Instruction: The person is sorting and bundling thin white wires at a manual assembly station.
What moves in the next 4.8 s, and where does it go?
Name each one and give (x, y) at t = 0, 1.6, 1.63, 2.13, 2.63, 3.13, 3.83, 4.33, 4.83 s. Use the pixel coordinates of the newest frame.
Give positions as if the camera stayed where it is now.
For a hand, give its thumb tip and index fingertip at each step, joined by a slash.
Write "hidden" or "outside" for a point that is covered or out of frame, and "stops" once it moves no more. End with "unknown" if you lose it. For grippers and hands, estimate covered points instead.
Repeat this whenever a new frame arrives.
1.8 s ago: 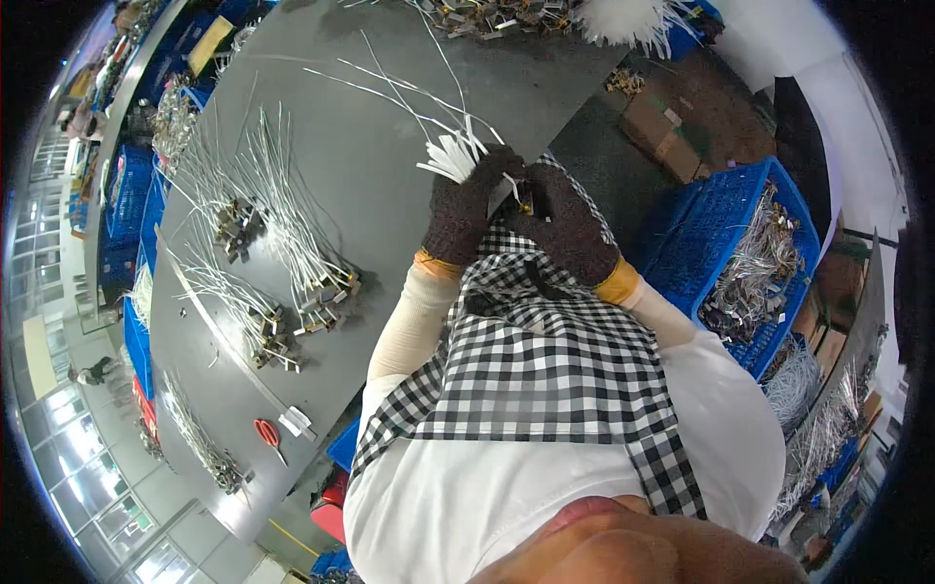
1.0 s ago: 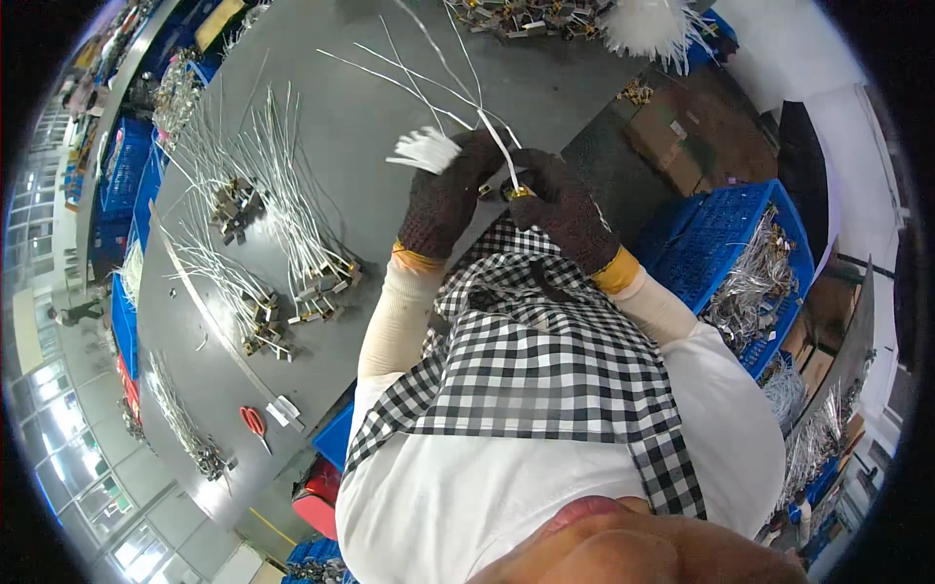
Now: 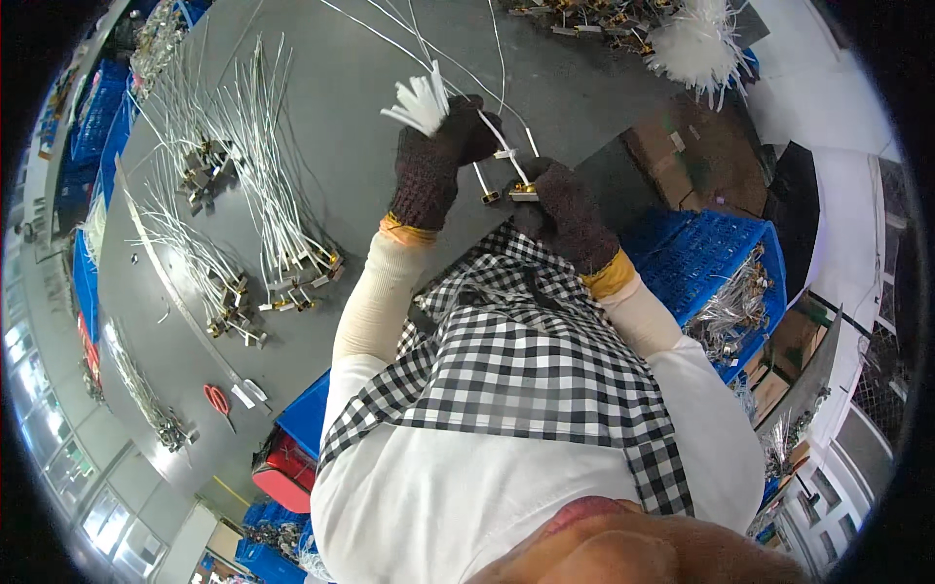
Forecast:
bunch of short white sleeves: (421, 105) (517, 79) (528, 75) (523, 27) (485, 31) (483, 51) (478, 151) (438, 128) (546, 92)
white wire with metal connector: hidden (580, 52) (586, 56) (607, 158) (584, 172) (576, 177) (445, 85) hidden hidden
white wire with metal connector: hidden hidden hidden hidden (583, 51) (583, 51) (583, 51) (583, 51) (620, 147)
left hand: (464, 111)/(473, 104) (569, 120)/(563, 99) (579, 113)/(575, 95) (577, 48)/(578, 36) (531, 29)/(540, 18) (531, 66)/(546, 56) (520, 165)/(534, 162) (484, 158)/(484, 145) (581, 117)/(590, 104)
right hand: (529, 210)/(521, 166) (612, 171)/(608, 172) (613, 185)/(609, 181) (635, 310)/(632, 301) (629, 337)/(626, 325) (620, 318)/(618, 306) (524, 195)/(535, 154) (578, 105)/(597, 86) (624, 299)/(620, 289)

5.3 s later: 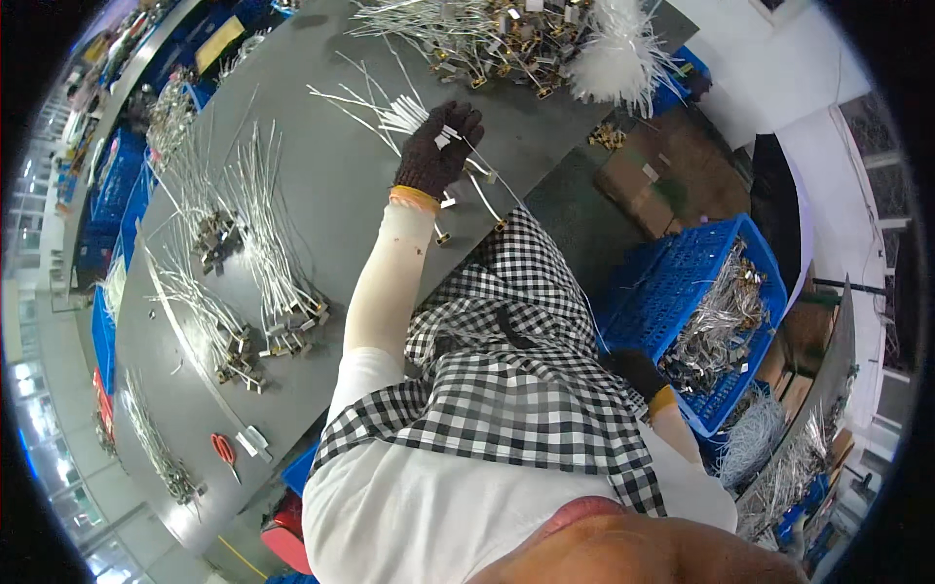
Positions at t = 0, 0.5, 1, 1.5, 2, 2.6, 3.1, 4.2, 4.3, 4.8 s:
bunch of short white sleeves: (408, 117) (405, 130) (434, 188) (369, 197) (401, 165) (366, 118) (339, 123) (333, 117) (342, 123) (410, 190)
white wire with metal connector: (523, 209) (510, 216) (393, 148) hidden hidden hidden hidden hidden hidden hidden
white wire with metal connector: hidden hidden hidden hidden (446, 77) (498, 203) (486, 206) (489, 210) (491, 214) (341, 142)
left hand: (439, 113)/(452, 106) (441, 136)/(457, 125) (476, 226)/(484, 188) (401, 199)/(412, 188) (439, 177)/(447, 156) (410, 117)/(412, 99) (369, 106)/(385, 96) (369, 112)/(381, 103) (380, 119)/(393, 108) (455, 219)/(465, 192)
right hand: (608, 365)/(604, 362) (599, 340)/(594, 341) (494, 225)/(500, 186) (479, 143)/(486, 122) (500, 147)/(499, 147) (602, 337)/(599, 323) (612, 343)/(608, 332) (611, 333)/(607, 319) (604, 329)/(601, 314) (472, 226)/(471, 199)

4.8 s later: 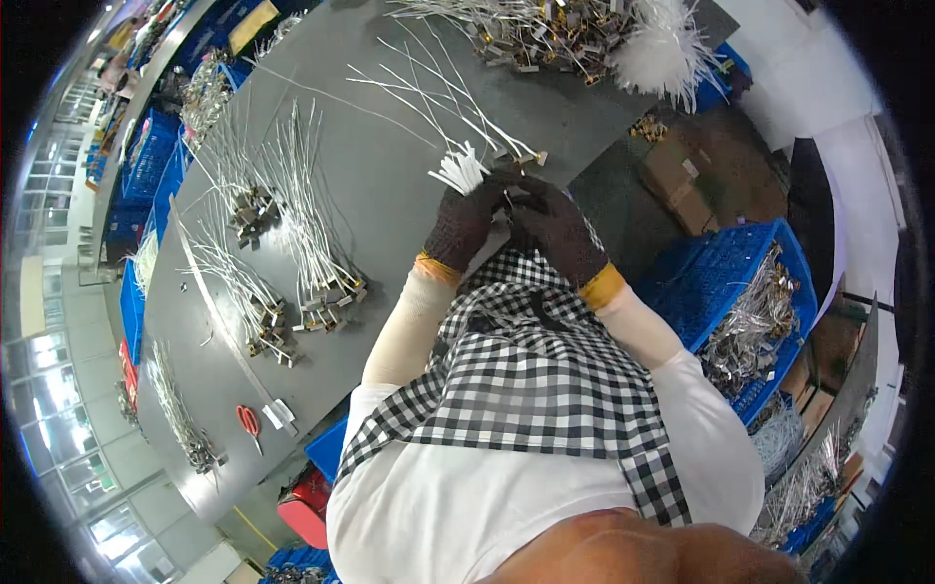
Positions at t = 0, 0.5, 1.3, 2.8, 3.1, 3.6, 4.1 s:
bunch of short white sleeves: (460, 171) (426, 142) (452, 138) (404, 96) (409, 95) (471, 150) (456, 161)
white wire with metal connector: (392, 120) (410, 126) hidden hidden hidden hidden hidden
white wire with metal connector: hidden hidden hidden (540, 200) (538, 198) (460, 124) (434, 111)
left hand: (503, 202)/(515, 177) (479, 154)/(479, 138) (485, 150)/(492, 152) (435, 90)/(460, 85) (446, 91)/(468, 87) (525, 182)/(539, 162) (497, 183)/(516, 172)
right hand: (521, 210)/(520, 184) (510, 197)/(510, 170) (598, 83)/(591, 83) (642, 334)/(636, 332) (648, 331)/(641, 328) (553, 258)/(548, 233) (529, 246)/(533, 217)

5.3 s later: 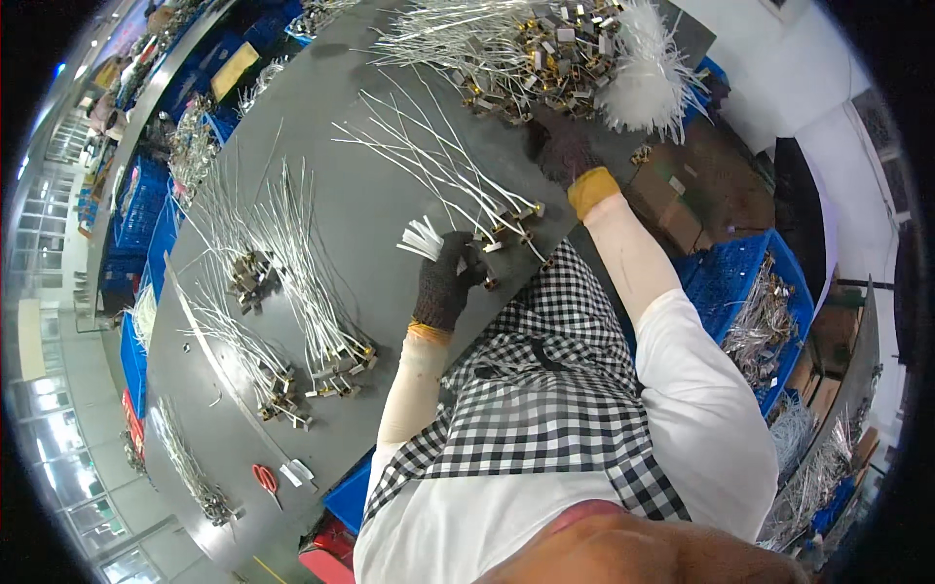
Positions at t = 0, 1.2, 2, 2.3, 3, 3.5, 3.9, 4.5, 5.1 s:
bunch of short white sleeves: (422, 241) (450, 162) (482, 176) (443, 159) (419, 157) (462, 177) (484, 234) (414, 239) (447, 225)
white wire with metal connector: hidden (470, 157) (536, 213) (553, 240) (562, 252) (511, 209) (425, 179) hidden hidden
left hand: (480, 257)/(473, 239) (506, 176)/(500, 163) (538, 197)/(532, 193) (471, 154)/(482, 146) (452, 146)/(464, 140) (495, 184)/(515, 174) (518, 263)/(533, 232) (464, 251)/(462, 232) (504, 254)/(497, 219)
right hand: (542, 118)/(536, 118) (562, 192)/(550, 193) (597, 311)/(595, 315) (649, 365)/(647, 367) (658, 372)/(654, 373) (606, 332)/(601, 323) (533, 271)/(531, 240) (552, 193)/(558, 166) (578, 111)/(580, 88)

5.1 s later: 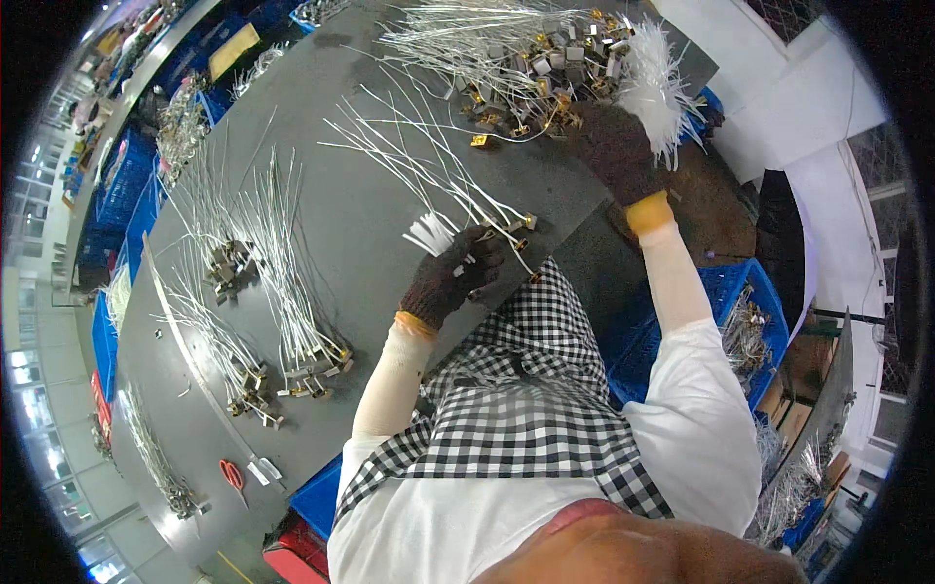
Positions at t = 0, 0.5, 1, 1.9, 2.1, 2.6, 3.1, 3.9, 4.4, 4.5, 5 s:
bunch of short white sleeves: (432, 235) (505, 175) (419, 161) (473, 206) (471, 235) (423, 217) (455, 274) (446, 269) (449, 260) (429, 247) (394, 228)
white wire with metal connector: (497, 80) (569, 215) (552, 260) (499, 226) (457, 195) (438, 223) (443, 204) (432, 203) (434, 208) (434, 210) (404, 210)
left hand: (489, 269)/(483, 233) (536, 180)/(550, 175) (448, 153)/(464, 142) (516, 235)/(530, 214) (517, 279)/(523, 250) (475, 252)/(479, 232) (500, 298)/(512, 276) (466, 262)/(472, 235) (485, 261)/(486, 243) (469, 248)/(474, 233) (453, 249)/(454, 231)
right hand: (574, 131)/(579, 109) (612, 342)/(616, 336) (619, 388)/(620, 385) (561, 341)/(553, 339) (516, 326)/(507, 311) (529, 331)/(515, 320) (522, 290)/(503, 265) (506, 287)/(495, 270) (505, 273)/(488, 259) (502, 281)/(490, 261) (499, 286)/(489, 270)

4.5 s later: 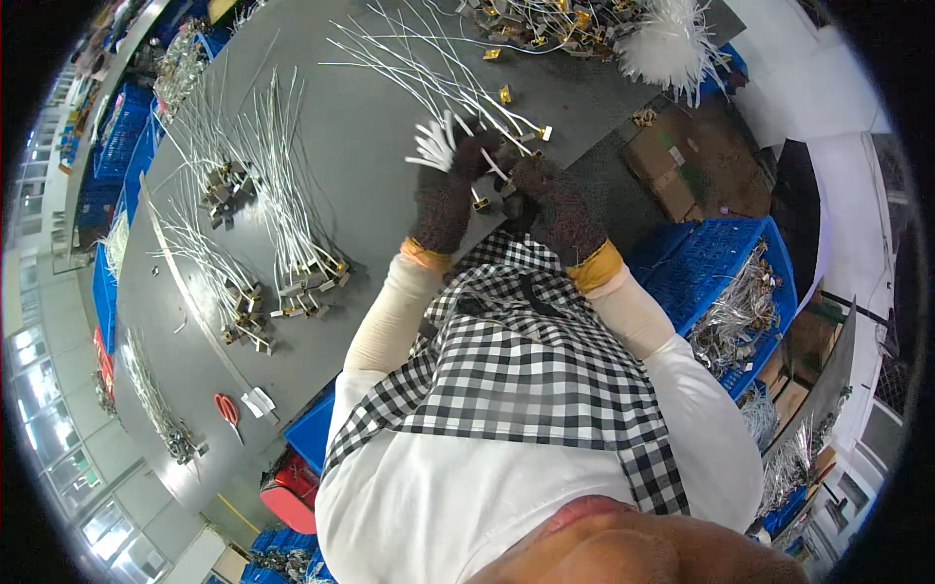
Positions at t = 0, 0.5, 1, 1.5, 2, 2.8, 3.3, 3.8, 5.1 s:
bunch of short white sleeves: (438, 145) (402, 126) (396, 121) (381, 146) (393, 103) (349, 81) (346, 79) (426, 134) (408, 136)
white wire with metal connector: (446, 105) (414, 109) (420, 101) hidden hidden hidden hidden hidden hidden
white wire with metal connector: (460, 50) (460, 50) (460, 50) (492, 102) (520, 154) (504, 178) (502, 179) (442, 123) hidden
left hand: (481, 147)/(487, 133) (464, 150)/(466, 131) (429, 131)/(436, 128) (433, 162)/(433, 144) (425, 95)/(440, 86) (383, 70)/(399, 56) (381, 72)/(396, 62) (499, 176)/(498, 140) (456, 160)/(457, 148)
right hand: (516, 182)/(504, 161) (511, 193)/(501, 177) (510, 149)/(504, 137) (530, 108)/(519, 93) (608, 271)/(602, 264) (637, 312)/(634, 304) (636, 307)/(631, 297) (551, 235)/(545, 229) (572, 99)/(581, 77)

